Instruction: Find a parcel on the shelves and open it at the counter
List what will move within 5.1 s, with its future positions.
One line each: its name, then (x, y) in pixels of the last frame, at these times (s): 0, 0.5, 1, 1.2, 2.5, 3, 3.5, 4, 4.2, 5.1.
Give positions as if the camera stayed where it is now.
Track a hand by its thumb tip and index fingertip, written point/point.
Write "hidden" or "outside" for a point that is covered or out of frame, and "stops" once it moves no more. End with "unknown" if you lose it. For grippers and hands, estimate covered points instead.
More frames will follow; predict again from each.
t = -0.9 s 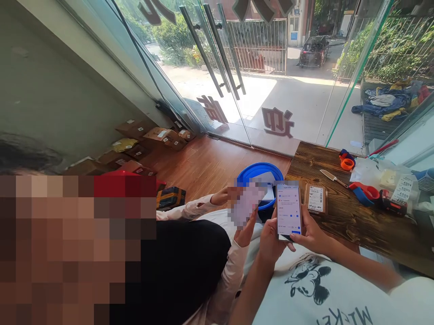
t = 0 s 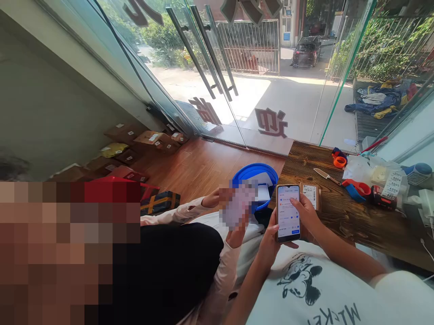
black smartphone: (288, 212) (294, 213) (297, 212) (296, 211) (291, 206) stops
left hand: (280, 225)/(279, 200) (286, 224)/(286, 202) (293, 224)/(288, 203) (292, 222)/(288, 203) (291, 220)/(282, 198) (290, 221)/(281, 197) (290, 218)/(283, 198) (285, 211)/(282, 196) (285, 213)/(283, 197) (285, 219)/(281, 199)
right hand: (289, 198)/(287, 197) (295, 207)/(295, 197) (297, 202)/(297, 197) (298, 203)/(295, 198) (295, 217)/(290, 198) stops

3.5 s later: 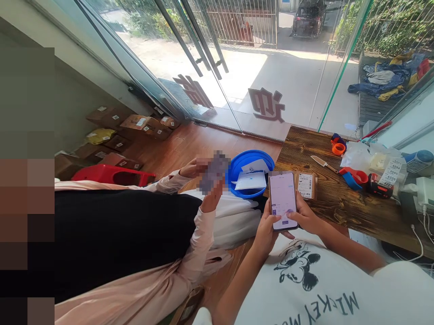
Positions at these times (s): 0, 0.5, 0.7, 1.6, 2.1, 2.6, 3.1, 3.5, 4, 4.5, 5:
left hand: (282, 216)/(275, 192) (276, 208)/(274, 190) (275, 211)/(276, 191) (276, 217)/(273, 192) (278, 218)/(271, 191) (277, 211)/(272, 190) (278, 218)/(271, 191) (276, 211)/(275, 192) (276, 216)/(274, 192) (282, 219)/(275, 192) (281, 218)/(274, 192)

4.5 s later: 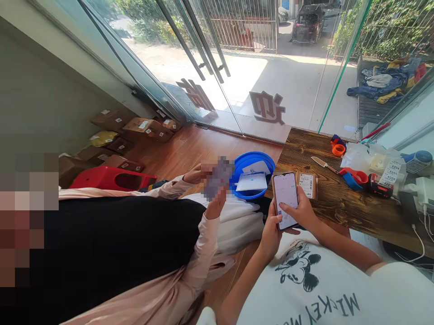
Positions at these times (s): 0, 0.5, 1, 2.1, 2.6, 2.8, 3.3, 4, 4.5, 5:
left hand: (283, 215)/(277, 190) (282, 214)/(275, 190) (282, 212)/(273, 191) (280, 224)/(274, 193) (281, 226)/(273, 194) (283, 215)/(273, 193) (281, 219)/(272, 193) (280, 219)/(270, 193) (279, 219)/(270, 192) (282, 214)/(271, 192)
right hand: (281, 204)/(287, 190) (285, 201)/(286, 191) (286, 213)/(281, 193) (287, 215)/(282, 195) (284, 220)/(282, 196) (285, 218)/(282, 194) (284, 214)/(282, 194) (288, 213)/(281, 194) (284, 218)/(282, 195) (287, 213)/(282, 194)

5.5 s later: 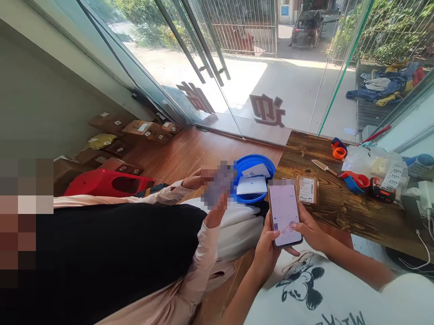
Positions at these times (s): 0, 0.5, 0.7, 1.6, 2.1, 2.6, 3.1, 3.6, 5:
left hand: (281, 232)/(278, 202) (279, 237)/(276, 201) (279, 238)/(274, 202) (280, 240)/(276, 203) (279, 239)/(275, 203) (279, 241)/(277, 205) (278, 241)/(274, 203) (282, 237)/(274, 202) (277, 227)/(269, 196)
right hand: (289, 225)/(283, 207) (288, 228)/(283, 213) (289, 229)/(282, 214) (288, 229)/(283, 215) (287, 228)/(282, 210) (288, 229)/(283, 213) (288, 229)/(282, 212) (289, 208)/(283, 206) (285, 224)/(283, 204)

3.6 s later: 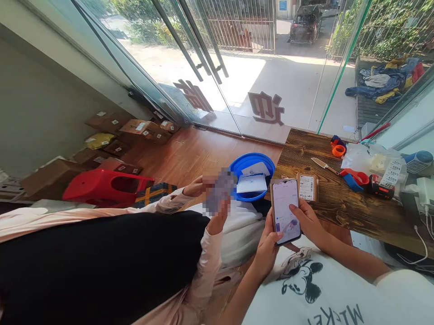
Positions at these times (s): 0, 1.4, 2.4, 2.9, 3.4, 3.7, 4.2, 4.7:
left hand: (282, 234)/(273, 200) (277, 225)/(268, 194) (283, 233)/(273, 199) (282, 235)/(273, 199) (277, 233)/(269, 198) (277, 232)/(269, 198) (278, 234)/(273, 200) (281, 224)/(272, 200)
right hand: (288, 206)/(283, 204) (285, 221)/(283, 202) (287, 203)/(286, 195) (287, 205)/(286, 194) (292, 223)/(281, 209) (292, 222)/(281, 209) (288, 225)/(279, 208) (288, 226)/(280, 208)

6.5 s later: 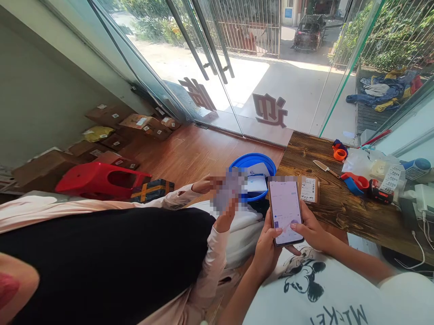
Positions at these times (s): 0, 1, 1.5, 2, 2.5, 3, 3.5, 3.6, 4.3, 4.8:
left hand: (282, 230)/(273, 198) (286, 228)/(276, 197) (290, 226)/(278, 195) (286, 223)/(279, 195) (286, 223)/(279, 195) (289, 226)/(276, 194) (291, 227)/(279, 196) (290, 226)/(279, 196) (286, 223)/(276, 196) (289, 222)/(275, 196)
right hand: (288, 223)/(282, 204) (293, 211)/(289, 200) (295, 203)/(289, 196) (293, 216)/(291, 201) (294, 219)/(291, 201) (293, 208)/(289, 202) (288, 210)/(292, 198) (292, 208)/(293, 198) (294, 216)/(289, 195) (292, 221)/(285, 196)

